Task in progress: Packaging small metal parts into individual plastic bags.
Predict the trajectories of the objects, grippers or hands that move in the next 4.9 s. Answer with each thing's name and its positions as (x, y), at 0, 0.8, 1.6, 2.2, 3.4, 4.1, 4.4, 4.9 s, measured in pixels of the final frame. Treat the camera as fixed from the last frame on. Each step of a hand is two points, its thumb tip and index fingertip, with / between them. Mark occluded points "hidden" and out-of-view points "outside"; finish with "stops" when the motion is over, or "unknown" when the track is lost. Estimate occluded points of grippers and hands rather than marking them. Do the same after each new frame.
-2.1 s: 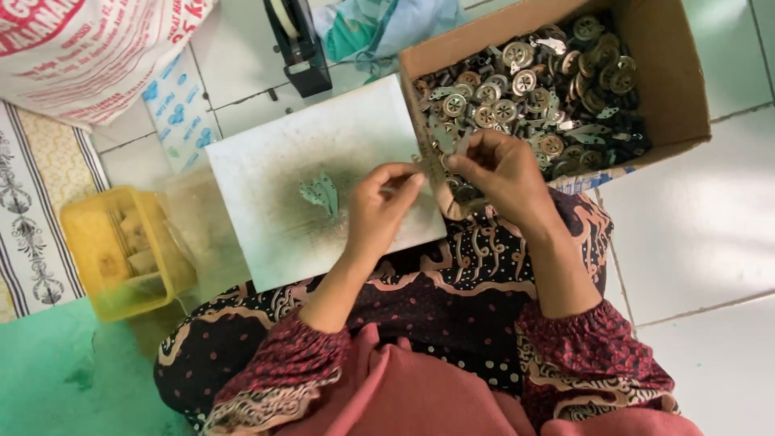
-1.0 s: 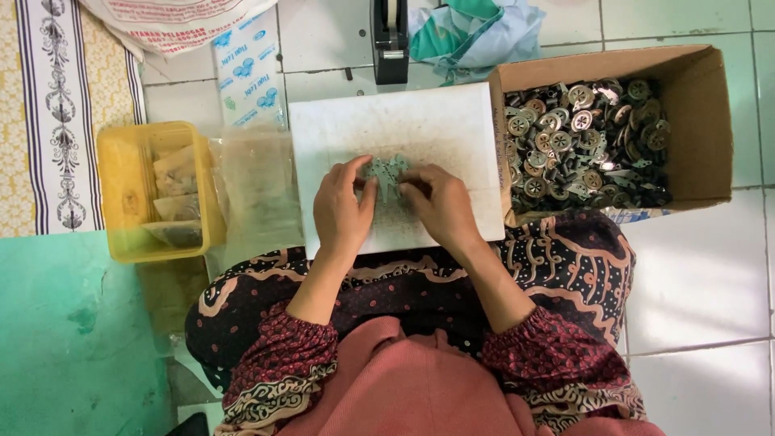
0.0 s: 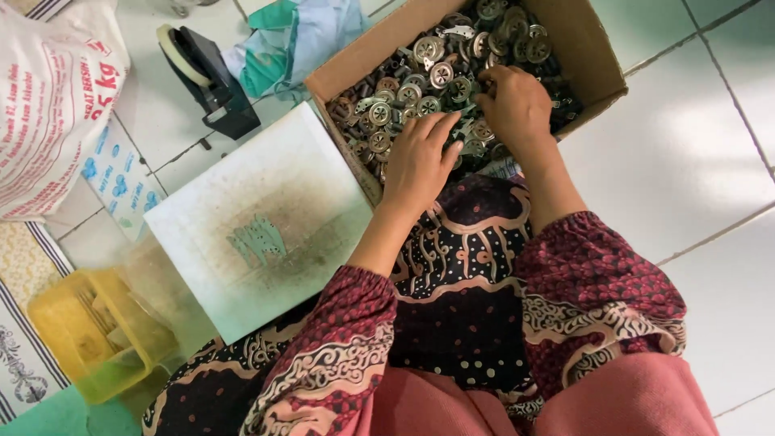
left hand: (457, 145)/(457, 113) (440, 128)/(440, 110) (446, 132)/(439, 111) (443, 135)/(439, 96) (260, 246)/(248, 237) (272, 246)/(265, 231) (419, 179)/(417, 161) (446, 149)/(445, 152)
right hand: (483, 100)/(484, 79) (472, 115)/(468, 102) (461, 125)/(461, 107) (464, 120)/(463, 117) (277, 243)/(273, 236) (319, 210)/(312, 198) (488, 119)/(492, 109) (527, 108)/(521, 115)

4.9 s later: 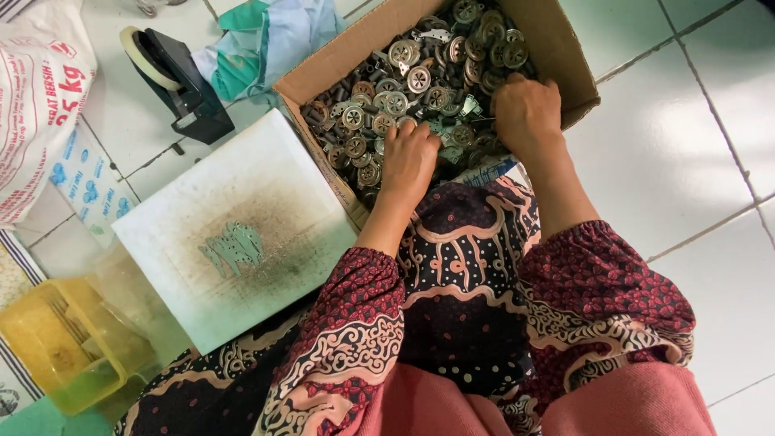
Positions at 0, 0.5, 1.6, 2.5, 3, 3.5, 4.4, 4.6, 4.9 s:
small flat metal plate: hidden (424, 110) (202, 301) hidden hidden hidden hidden hidden hidden
small flat metal plate: hidden (455, 108) (230, 279) (227, 284) hidden hidden hidden hidden hidden
left hand: (431, 149)/(430, 152) (422, 129)/(418, 114) (210, 311)/(181, 285) (232, 294)/(198, 273) (221, 296)/(192, 278) (413, 194)/(409, 161) (416, 182)/(414, 165) (417, 182)/(413, 160) (413, 181)/(403, 151)
right hand: (510, 107)/(506, 114) (458, 115)/(461, 102) (245, 285)/(219, 262) (234, 285)/(217, 267) (269, 256)/(253, 238) (451, 131)/(452, 116) (443, 148)/(438, 144) (440, 145)/(438, 143) (448, 146)/(451, 136)

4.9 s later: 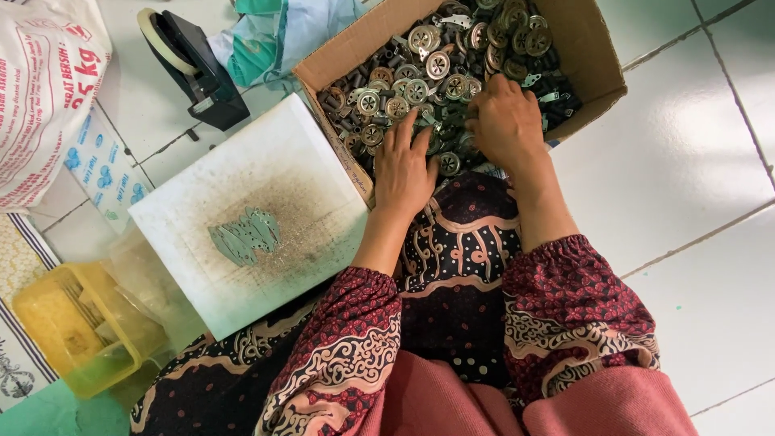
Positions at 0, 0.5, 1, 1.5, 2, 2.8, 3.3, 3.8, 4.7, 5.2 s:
small flat metal plate: hidden (433, 129) (429, 131) (438, 131) (296, 237) (250, 241) hidden hidden hidden hidden
small flat metal plate: hidden hidden (455, 101) (448, 106) (407, 140) (271, 231) hidden hidden hidden hidden
left hand: (435, 157)/(426, 126) (435, 135)/(425, 131) (434, 135)/(426, 131) (437, 137)/(430, 134) (302, 231)/(280, 216) (259, 241)/(236, 224) (259, 244)/(242, 230) (424, 189)/(425, 162) (426, 152)/(430, 138) (428, 150)/(434, 126)
right hand: (471, 122)/(475, 112) (449, 141)/(446, 128) (457, 111)/(454, 106) (455, 118)/(450, 105) (405, 148)/(404, 122) (280, 231)/(273, 222) (285, 233)/(274, 218) (463, 136)/(459, 124) (469, 134)/(471, 129) (474, 136)/(472, 131)

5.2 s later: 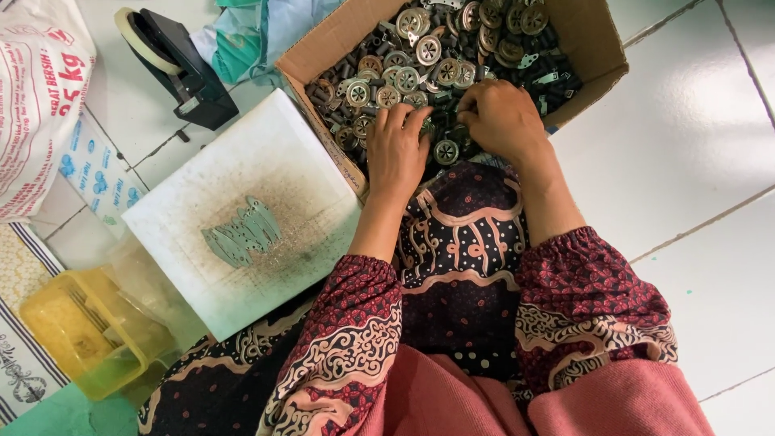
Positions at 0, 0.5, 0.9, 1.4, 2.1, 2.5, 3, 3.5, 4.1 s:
small flat metal plate: hidden hidden (424, 104) (407, 95) (397, 96) (398, 96) (400, 96) (410, 103) (416, 106)
small flat metal plate: hidden hidden hidden hidden hidden hidden (422, 109) (425, 90) (425, 99)
left hand: (423, 136)/(427, 111) (438, 126)/(429, 107) (423, 114)/(418, 105) (409, 106)/(401, 95) (403, 111)/(383, 73) (403, 114)/(383, 74) (404, 111)/(388, 77) (414, 118)/(404, 89) (423, 128)/(411, 88)
right hand: (469, 118)/(466, 113) (453, 102)/(452, 96) (461, 103)/(459, 96) (462, 127)/(467, 107) (430, 122)/(425, 107) (432, 130)/(426, 113) (434, 107)/(425, 99) (431, 101)/(427, 84) (427, 104)/(425, 90)

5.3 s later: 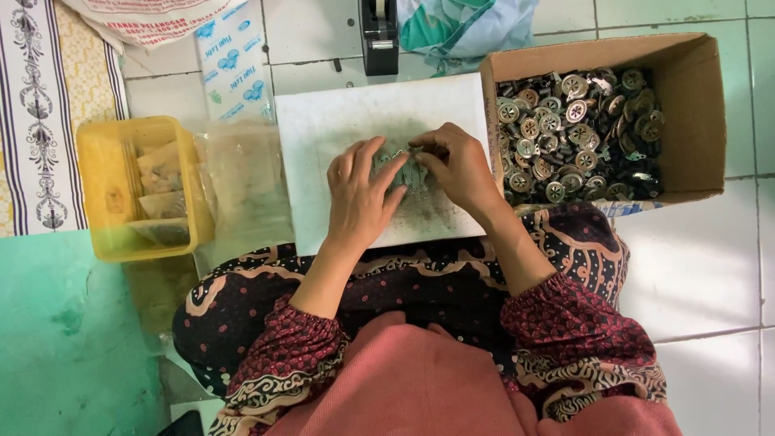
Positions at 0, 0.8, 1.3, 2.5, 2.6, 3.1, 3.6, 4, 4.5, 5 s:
small flat metal plate: (412, 157) (425, 166) hidden hidden hidden hidden hidden hidden hidden hidden
small flat metal plate: hidden hidden hidden hidden hidden hidden hidden hidden (584, 145) (562, 196)
small flat metal plate: hidden hidden hidden hidden hidden hidden hidden hidden (667, 90) (614, 140)
left hand: (404, 184)/(408, 154) (416, 187)/(415, 158) (553, 160)/(567, 122) (541, 93)/(546, 88) (554, 91)/(561, 84) (553, 79)/(566, 62) (537, 88)/(548, 81) (600, 67)/(633, 41) (582, 155)/(597, 129) (569, 201)/(565, 170)
right hand: (418, 156)/(414, 144) (436, 152)/(436, 135) (616, 112)/(626, 95) (588, 101)/(599, 88) (601, 111)/(600, 101) (677, 93)/(679, 88) (684, 72)/(704, 50) (648, 70)/(652, 55) (656, 92)/(658, 89) (608, 137)/(589, 157)

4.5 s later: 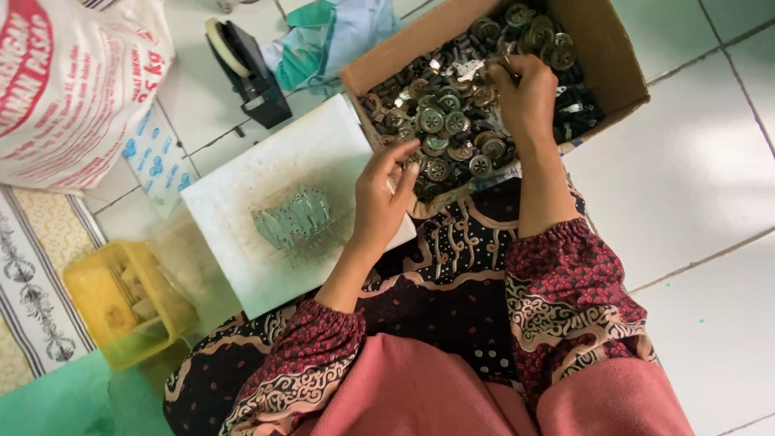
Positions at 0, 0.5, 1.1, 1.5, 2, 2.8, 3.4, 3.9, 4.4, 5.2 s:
small flat metal plate: (413, 160) (420, 207) (369, 261) (262, 283) (257, 273) hidden hidden hidden hidden hidden
small flat metal plate: (504, 65) (468, 132) (415, 213) (334, 278) (268, 270) hidden hidden hidden hidden hidden
clear plastic bag: (194, 260) (194, 260) (194, 260) (194, 260) (194, 260) (194, 260) (194, 260) (184, 303) (195, 344) (117, 406)
left hand: (416, 169)/(416, 142) (423, 211)/(416, 182) (360, 263)/(361, 250) (265, 283)/(259, 271) (259, 275)/(251, 264) (190, 297)/(178, 278) (153, 317)/(178, 305) (163, 315)/(188, 299) (179, 357)/(203, 307) (68, 421)/(79, 393)
right hand: (494, 72)/(497, 68) (461, 132)/(459, 153) (421, 213)/(405, 213) (335, 276)/(327, 269) (278, 281)/(268, 274) (249, 286)/(235, 277) (190, 254)/(170, 239) (160, 274)/(152, 275) (197, 372)/(189, 376) (335, 257)/(331, 234)

